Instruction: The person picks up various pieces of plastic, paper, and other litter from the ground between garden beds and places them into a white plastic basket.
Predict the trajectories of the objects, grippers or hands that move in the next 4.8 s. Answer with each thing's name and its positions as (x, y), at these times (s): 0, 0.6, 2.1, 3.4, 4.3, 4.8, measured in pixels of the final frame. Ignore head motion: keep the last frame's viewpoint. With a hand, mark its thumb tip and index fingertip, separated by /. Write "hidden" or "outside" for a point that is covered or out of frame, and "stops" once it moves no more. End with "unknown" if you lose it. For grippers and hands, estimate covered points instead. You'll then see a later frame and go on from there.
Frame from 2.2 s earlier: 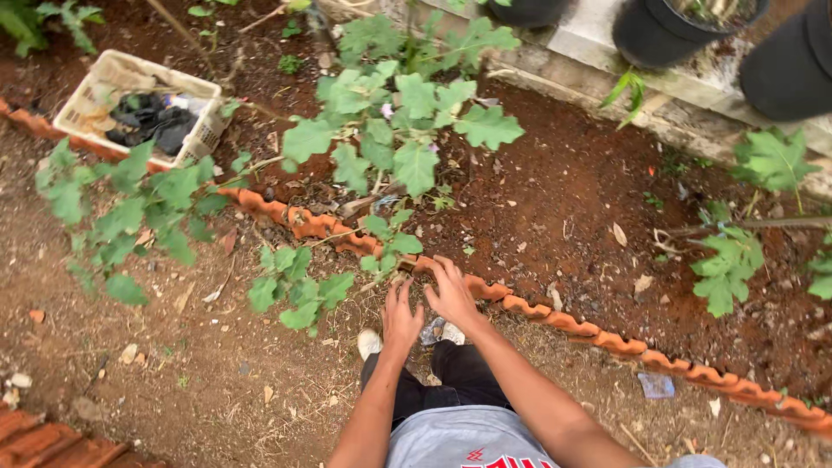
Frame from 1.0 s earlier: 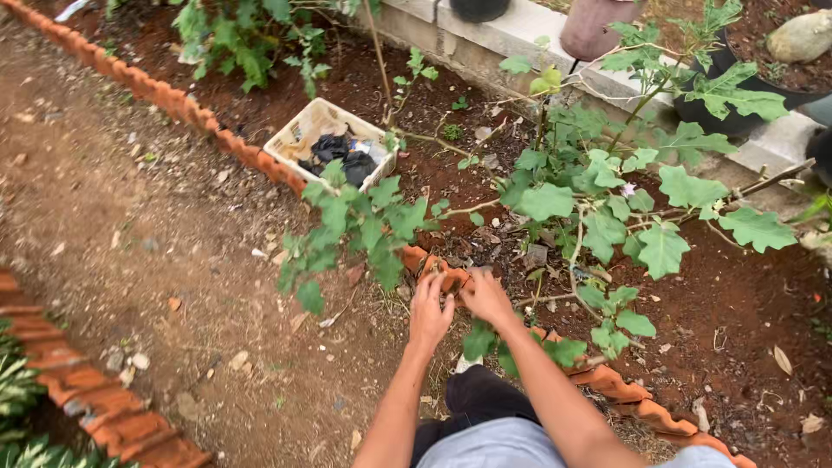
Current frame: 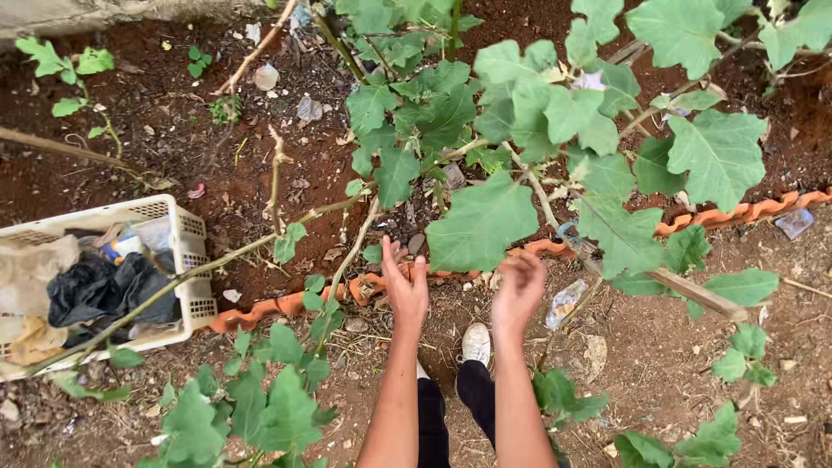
clear plastic cup: hidden hidden hidden hidden (433, 247) (405, 328)
left hand: (419, 256)/(383, 236) (429, 236)/(393, 214) (409, 217)/(404, 205) (390, 210)/(383, 198) (408, 250)/(404, 239) (383, 329)/(381, 313)
right hand: (512, 266)/(522, 254) (456, 256)/(469, 235) (424, 226)/(427, 208) (420, 197)/(426, 180) (434, 255)/(442, 247) (405, 353)/(414, 349)

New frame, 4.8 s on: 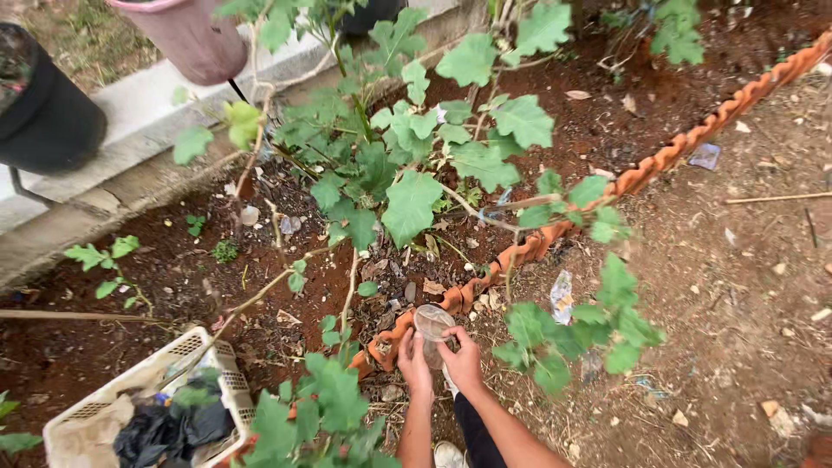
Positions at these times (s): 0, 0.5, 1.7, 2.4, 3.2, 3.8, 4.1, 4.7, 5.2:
clear plastic cup: (433, 326) (429, 365) (564, 392) (589, 396) (603, 406) outside outside outside outside
dirty crumpled plastic piece: hidden (427, 400) (526, 398) (572, 411) (544, 456) outside outside outside outside
left hand: (416, 334)/(412, 328) (416, 377)/(406, 358) (530, 404)/(514, 401) (601, 407)/(567, 386) (561, 463)/(534, 451) outside outside outside outside
right hand: (440, 344)/(446, 337) (437, 391)/(446, 380) (586, 418)/(591, 403) (616, 420)/(612, 403) (631, 432)/(627, 414) outside outside outside outside

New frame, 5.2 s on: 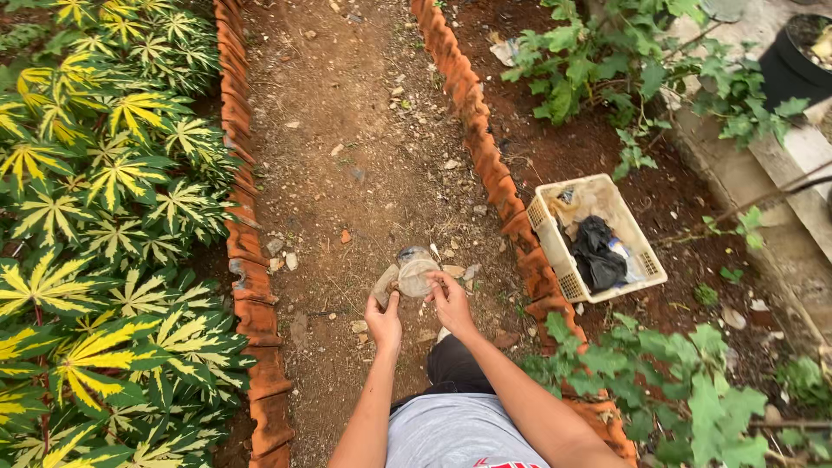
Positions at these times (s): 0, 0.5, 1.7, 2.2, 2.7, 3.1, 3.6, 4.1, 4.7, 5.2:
clear plastic cup: (417, 276) (416, 209) (464, 112) (511, 123) (563, 166) (575, 168) (603, 131) (613, 135) stops
dirty crumpled plastic piece: (385, 283) (390, 221) (442, 109) (493, 117) (550, 144) (557, 145) (579, 118) (587, 107) (591, 113) (594, 110)
left hand: (395, 293)/(387, 285) (401, 225)/(393, 220) (446, 116)/(444, 112) (495, 122)/(495, 119) (550, 149)/(551, 148) (556, 146)/(558, 147) (577, 118)/(575, 120) (583, 107)/(583, 110) (590, 114)/(590, 119) (589, 115)/(589, 119)
right hand: (433, 284)/(427, 278) (430, 215)/(425, 211) (468, 118)/(467, 116) (511, 130)/(511, 128) (562, 172)/(563, 169) (574, 174)/(577, 171) (605, 133)/(605, 133) (563, 155)/(565, 162) (589, 122)/(594, 130) (593, 117)/(597, 123)

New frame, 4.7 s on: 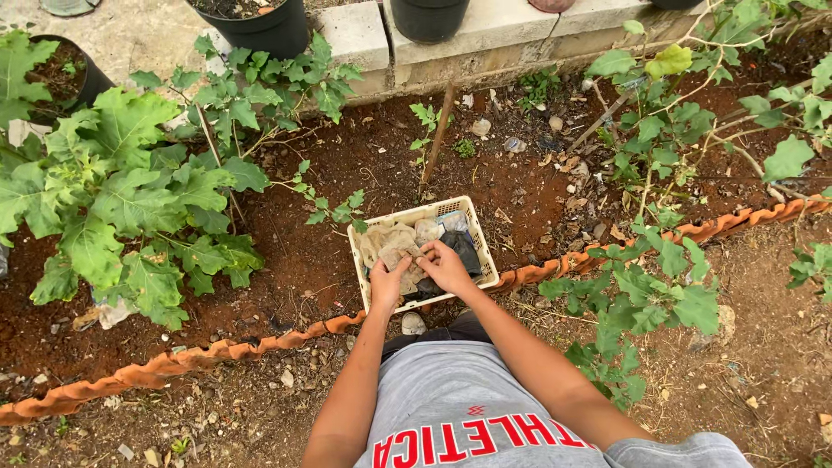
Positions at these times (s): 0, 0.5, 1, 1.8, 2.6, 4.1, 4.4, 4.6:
dirty crumpled plastic piece: (399, 251) (400, 249) (393, 253) (389, 246) (418, 232) hidden hidden hidden
left hand: (408, 257)/(403, 253) (410, 259)/(404, 253) (401, 260)/(393, 254) (395, 259)/(389, 255) (395, 263)/(388, 255) (477, 236)/(468, 222) (497, 233)/(490, 218) (508, 234)/(502, 219)
right hand: (419, 260)/(422, 252) (420, 259)/(423, 252) (430, 254)/(434, 251) (426, 249)/(423, 247) (432, 239)/(435, 240) (478, 239)/(479, 222) (504, 237)/(506, 220) (514, 237)/(515, 220)

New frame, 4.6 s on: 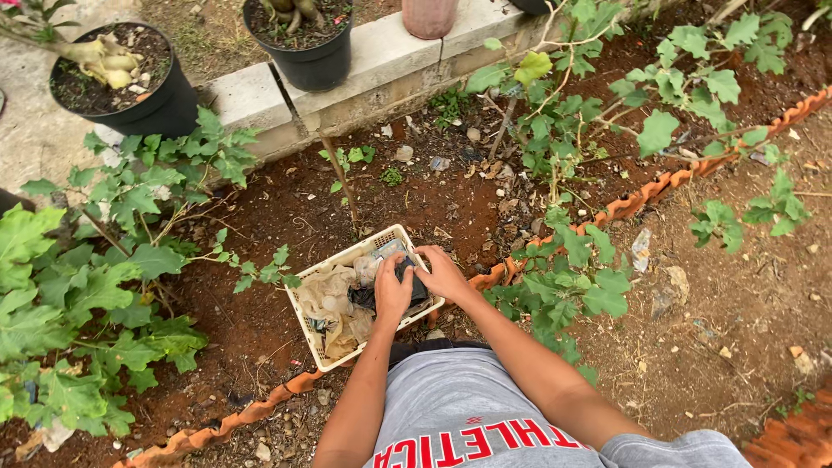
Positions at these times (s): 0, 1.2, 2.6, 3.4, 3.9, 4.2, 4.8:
left hand: (409, 266)/(401, 253) (446, 318)/(451, 301) (628, 341)/(637, 328) (747, 256)/(751, 245) (789, 249)/(790, 235) (806, 246)/(805, 232) (794, 211)/(787, 196)
right hand: (416, 268)/(416, 250) (449, 323)/(461, 309) (647, 366)/(664, 361) (803, 289)/(820, 287) outside (831, 260)/outside outside

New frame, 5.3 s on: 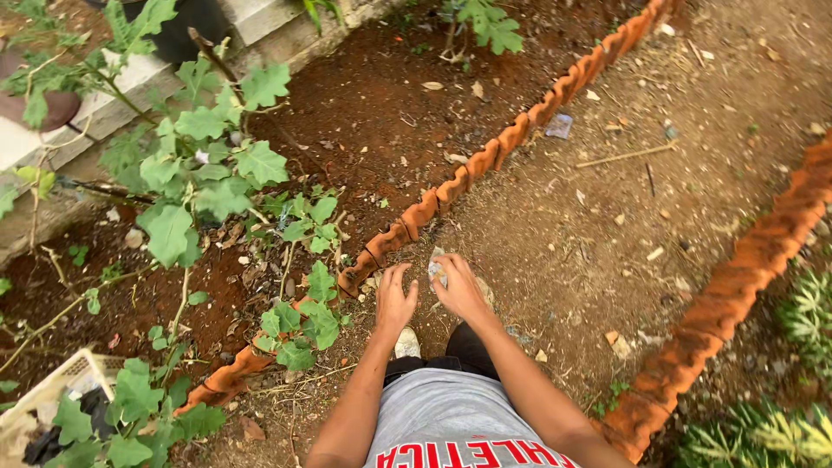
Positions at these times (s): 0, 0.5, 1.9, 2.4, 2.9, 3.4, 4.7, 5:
thin reddish wire: hidden hidden hidden hidden (355, 133) (355, 133) hidden (460, 109)
left hand: (414, 282)/(407, 264) (438, 249)/(426, 236) (438, 175)/(422, 170) (429, 166)/(416, 164) (396, 163)/(387, 165) (395, 178)/(380, 182) (450, 153)/(450, 154) (455, 146)/(449, 141)
right hand: (434, 280)/(436, 259) (456, 233)/(450, 217) (445, 146)/(437, 134) (429, 133)/(421, 126) (393, 146)/(387, 141) (398, 169)/(394, 165) (452, 132)/(444, 131) (461, 123)/(455, 125)

